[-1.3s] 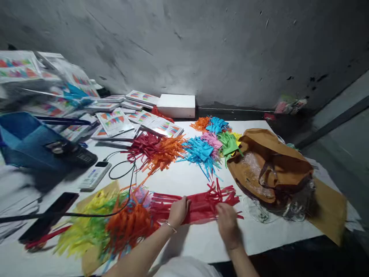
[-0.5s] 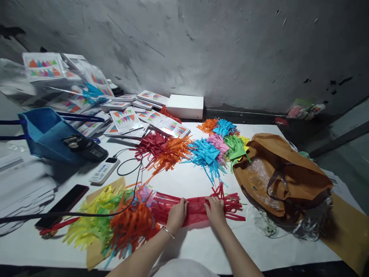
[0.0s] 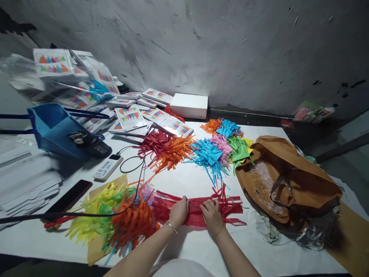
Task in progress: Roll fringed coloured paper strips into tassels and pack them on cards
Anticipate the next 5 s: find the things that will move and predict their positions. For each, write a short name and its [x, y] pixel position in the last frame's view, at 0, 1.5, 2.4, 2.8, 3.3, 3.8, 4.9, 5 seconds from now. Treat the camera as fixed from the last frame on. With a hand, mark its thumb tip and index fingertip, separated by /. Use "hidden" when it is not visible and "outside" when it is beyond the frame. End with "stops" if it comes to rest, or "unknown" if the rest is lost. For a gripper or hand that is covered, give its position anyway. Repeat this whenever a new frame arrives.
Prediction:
red fringed paper tassel: [195, 209] [195, 203] [196, 205] [194, 204] [194, 204] [198, 205] [257, 203] [255, 211]
left hand: [188, 200]/[186, 202] [189, 198]/[189, 199] [189, 202]/[188, 203] [189, 203]/[190, 203] [190, 205]/[190, 207] [190, 200]/[190, 203] [191, 210]/[193, 200] [197, 210]/[201, 206]
right hand: [202, 210]/[198, 207] [200, 205]/[197, 205] [206, 204]/[204, 205] [198, 208]/[196, 209] [199, 207]/[198, 209] [205, 204]/[204, 204] [269, 206]/[266, 203] [267, 218]/[263, 212]

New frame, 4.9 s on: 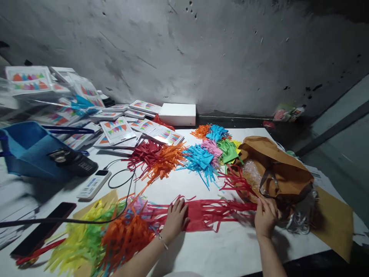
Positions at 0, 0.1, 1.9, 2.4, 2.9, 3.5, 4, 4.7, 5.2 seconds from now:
red fringed paper tassel: [248, 199] [248, 206] [249, 203] [248, 200] [248, 198] [225, 220] [189, 266] outside outside
left hand: [187, 217]/[189, 206] [192, 215]/[197, 210] [246, 202]/[241, 207] [250, 175]/[251, 178] [250, 179]/[247, 179] [223, 210]/[219, 212] [197, 236]/[196, 239] [189, 252]/[187, 247] [186, 251]/[185, 252]
right hand: [258, 199]/[256, 197] [257, 210]/[253, 205] [240, 210]/[234, 207] unknown

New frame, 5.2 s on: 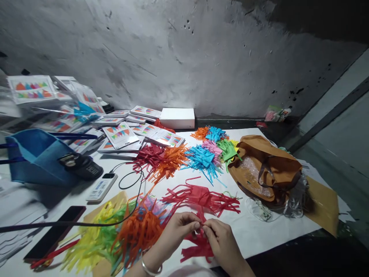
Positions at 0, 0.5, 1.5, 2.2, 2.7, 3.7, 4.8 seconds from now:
red fringed paper tassel: [199, 241] [178, 252] [146, 226] stops
red fringed paper tassel: [199, 197] [199, 197] [202, 197] [202, 212] [203, 217] [198, 216] [196, 216]
left hand: [203, 225]/[202, 228] [185, 228]/[187, 236] [198, 197]/[201, 198] [193, 216]/[197, 217] [193, 220]/[197, 223] [189, 212]/[189, 215] [192, 219]/[194, 221]
right hand: [206, 227]/[202, 236] [190, 236]/[188, 242] [208, 200]/[206, 197] [215, 202]/[220, 194] [211, 211]/[215, 202] [204, 209]/[204, 212] [200, 218]/[199, 217]

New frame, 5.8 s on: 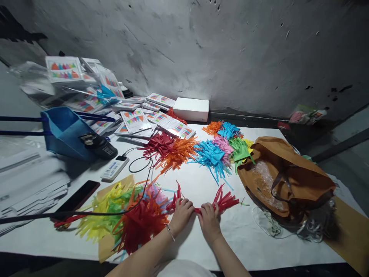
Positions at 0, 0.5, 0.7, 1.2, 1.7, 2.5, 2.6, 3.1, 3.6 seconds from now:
red fringed paper tassel: [197, 210] [199, 213] [198, 212] [198, 214] [200, 213] [201, 213] [201, 212] [200, 220] [211, 229]
left hand: [193, 211]/[195, 212] [192, 213]/[192, 216] [190, 209]/[189, 213] [195, 213]/[196, 216] [194, 213]/[195, 217] [197, 216]/[199, 221] [198, 214]/[199, 221] [202, 216]/[199, 225] [216, 220]/[214, 226]
right hand: [198, 212]/[198, 211] [209, 212]/[208, 213] [209, 209]/[208, 209] [199, 213]/[198, 213] [207, 216]/[206, 214] [208, 208]/[206, 210] [208, 208]/[206, 210] [204, 217]/[201, 218] [218, 224]/[213, 218]

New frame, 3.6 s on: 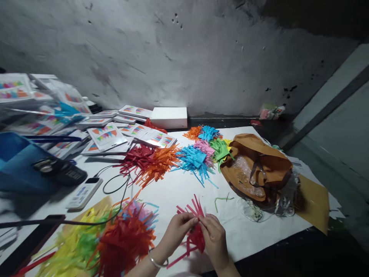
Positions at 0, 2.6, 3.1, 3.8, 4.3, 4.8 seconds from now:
red fringed paper tassel: [196, 229] [231, 207] [203, 222] [170, 253] [166, 256] [165, 257]
left hand: [199, 219]/[199, 226] [235, 177]/[231, 178] [204, 204]/[204, 209] [170, 237]/[171, 241] [168, 237]/[169, 242] [165, 236]/[168, 239]
right hand: [203, 223]/[196, 218] [240, 203]/[234, 206] [209, 210]/[206, 219] [176, 240]/[176, 251] [172, 240]/[170, 248] [170, 237]/[167, 247]

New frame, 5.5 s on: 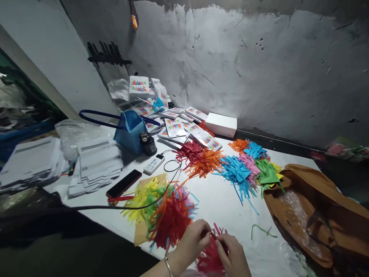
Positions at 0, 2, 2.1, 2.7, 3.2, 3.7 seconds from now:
red fringed paper tassel: [211, 252] hidden hidden hidden [205, 197] [205, 197]
thin white ribbon: [297, 262] [258, 226] [240, 220] [234, 217] [229, 220] [228, 214]
right hand: [217, 241]/[215, 247] [311, 267]/[297, 266] [278, 251]/[273, 253] [321, 268]/[315, 266] [257, 232]/[253, 231] [314, 256]/[307, 255]

